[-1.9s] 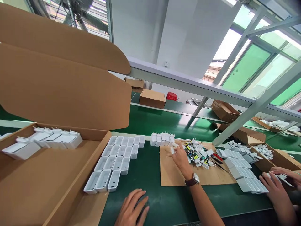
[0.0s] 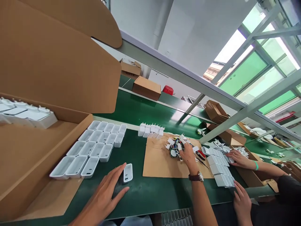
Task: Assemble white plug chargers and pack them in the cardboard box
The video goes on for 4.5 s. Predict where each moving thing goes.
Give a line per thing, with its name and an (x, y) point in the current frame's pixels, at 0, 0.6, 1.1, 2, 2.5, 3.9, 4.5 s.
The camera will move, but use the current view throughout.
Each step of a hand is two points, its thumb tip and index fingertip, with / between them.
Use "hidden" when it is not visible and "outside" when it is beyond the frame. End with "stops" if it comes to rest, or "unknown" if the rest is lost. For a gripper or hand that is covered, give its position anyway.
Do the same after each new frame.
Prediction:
white charger shell: (128, 173) (128, 173) (128, 173) (123, 177) (127, 175) (124, 180) (124, 180)
circuit board with white plug cap: (181, 149) (142, 175) (140, 178) (139, 175) (147, 172) (132, 177) (131, 176)
left hand: (124, 183)/(125, 164) (123, 184)/(124, 165) (125, 185)/(127, 164) (124, 185)/(125, 171) (126, 185)/(127, 164) (122, 183)/(131, 166) (121, 184)/(130, 167)
right hand: (188, 156)/(188, 150) (145, 179)/(148, 159) (149, 186)/(142, 164) (151, 174)/(145, 174) (149, 184)/(153, 162) (142, 184)/(137, 167) (141, 183)/(136, 165)

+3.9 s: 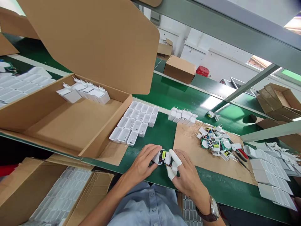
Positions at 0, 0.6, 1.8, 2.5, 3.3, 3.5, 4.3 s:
circuit board with white plug cap: (164, 157) (164, 156) (163, 156) (162, 155) (158, 155) stops
left hand: (156, 159)/(163, 147) (155, 159)/(163, 147) (156, 160)/(162, 148) (157, 160)/(162, 147) (155, 159)/(158, 147) (153, 158)/(156, 155) (152, 157)/(153, 157)
right hand: (173, 166)/(170, 150) (172, 165)/(169, 148) (172, 164)/(167, 146) (170, 165)/(163, 149) (166, 163)/(161, 157) (165, 165)/(159, 157) (165, 167)/(159, 161)

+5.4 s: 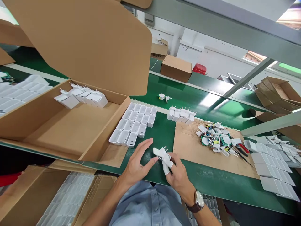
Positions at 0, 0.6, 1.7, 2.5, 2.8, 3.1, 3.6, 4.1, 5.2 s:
white charger shell: (163, 157) (160, 163) (160, 156) (167, 112) stops
circuit board with white plug cap: (161, 153) (163, 161) hidden hidden hidden hidden hidden hidden hidden
white charger shell: (151, 121) (151, 121) (151, 121) (151, 121) (152, 121) (158, 131) (159, 151) (159, 153) (159, 154)
circuit board with white plug cap: hidden hidden hidden hidden hidden hidden (214, 144) (181, 152) (167, 157)
left hand: (155, 156)/(154, 141) (162, 168)/(166, 161) (163, 161)/(162, 162) (168, 111)/(164, 110) (159, 124)/(152, 120) (162, 138)/(159, 140) (162, 158)/(161, 159) (159, 159)/(159, 161) (158, 159)/(159, 144)
right hand: (168, 164)/(162, 157) (160, 166)/(163, 149) (176, 168)/(173, 154) (184, 168)/(180, 160) (182, 167)/(180, 160) (187, 166)/(186, 157) (215, 150)/(213, 146) (184, 151)/(182, 142) (175, 164)/(169, 150)

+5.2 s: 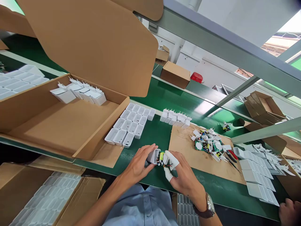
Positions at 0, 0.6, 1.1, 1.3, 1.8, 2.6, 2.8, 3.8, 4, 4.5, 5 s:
white charger shell: (154, 156) (154, 157) (154, 157) (153, 157) (153, 156) (155, 155) (156, 157) (159, 159) stops
circuit board with white plug cap: (162, 158) (160, 157) (159, 156) (158, 155) (158, 155) (157, 160) (155, 162) (155, 164) (155, 163) (155, 163) (155, 157)
circuit board with white plug cap: (226, 127) (226, 127) (226, 127) (226, 127) (226, 127) (226, 127) (226, 127) (198, 117) (195, 116) (212, 149) hidden
left hand: (153, 161)/(156, 145) (152, 161)/(157, 146) (152, 161)/(156, 146) (152, 161)/(156, 146) (152, 161)/(155, 146) (151, 161)/(156, 148) (149, 161)/(156, 155) (149, 161)/(156, 159) (150, 160)/(156, 159) (150, 160)/(156, 159) (153, 160)/(157, 150)
right hand: (170, 166)/(166, 151) (170, 167)/(161, 149) (170, 167)/(159, 151) (170, 167)/(157, 153) (170, 166)/(157, 153) (162, 162)/(157, 151) (159, 162)/(157, 152) (195, 118)/(196, 114) (192, 113)/(193, 111) (206, 143)/(204, 141) (190, 161)/(185, 155)

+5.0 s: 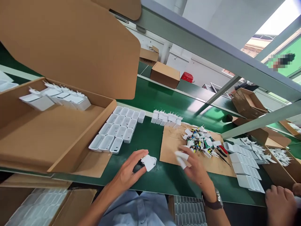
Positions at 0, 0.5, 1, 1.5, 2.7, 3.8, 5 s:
white charger shell: (150, 163) (148, 160) (146, 162) (151, 163) (150, 163) (149, 145) (155, 117)
circuit board with white plug cap: (146, 161) (148, 156) (149, 154) (153, 154) (153, 157) hidden hidden
left hand: (143, 164)/(147, 153) (146, 163)/(151, 158) (150, 170)/(148, 152) (154, 167)/(152, 151) (154, 164)/(155, 161) (158, 151)/(157, 150) (161, 112)/(157, 108)
right hand: (182, 160)/(176, 156) (156, 167)/(152, 162) (154, 166)/(150, 159) (158, 160)/(156, 156) (156, 167)/(156, 157) (159, 177)/(159, 162) (158, 176)/(155, 167)

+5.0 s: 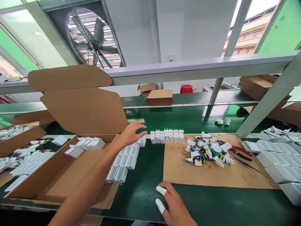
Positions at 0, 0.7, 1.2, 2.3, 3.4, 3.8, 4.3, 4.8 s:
white charger shell: (142, 141) (150, 170) (147, 181) (149, 183) (149, 186) (148, 186) (148, 186) (148, 183)
circuit board with white plug cap: hidden (194, 157) (186, 164) (147, 180) (140, 181) (139, 180) (139, 181) (140, 185)
left hand: (148, 133)/(147, 129) (146, 173)/(146, 177) (145, 185)/(146, 188) (145, 190)/(143, 170) (145, 193)/(144, 172) (145, 192)/(144, 172) (145, 193)/(144, 173) (142, 191)/(142, 173)
right hand: (162, 201)/(156, 190) (196, 174)/(194, 161) (192, 170)/(187, 155) (160, 187)/(152, 170) (158, 190)/(141, 173) (156, 188)/(140, 173) (153, 193)/(140, 175) (152, 188)/(144, 182)

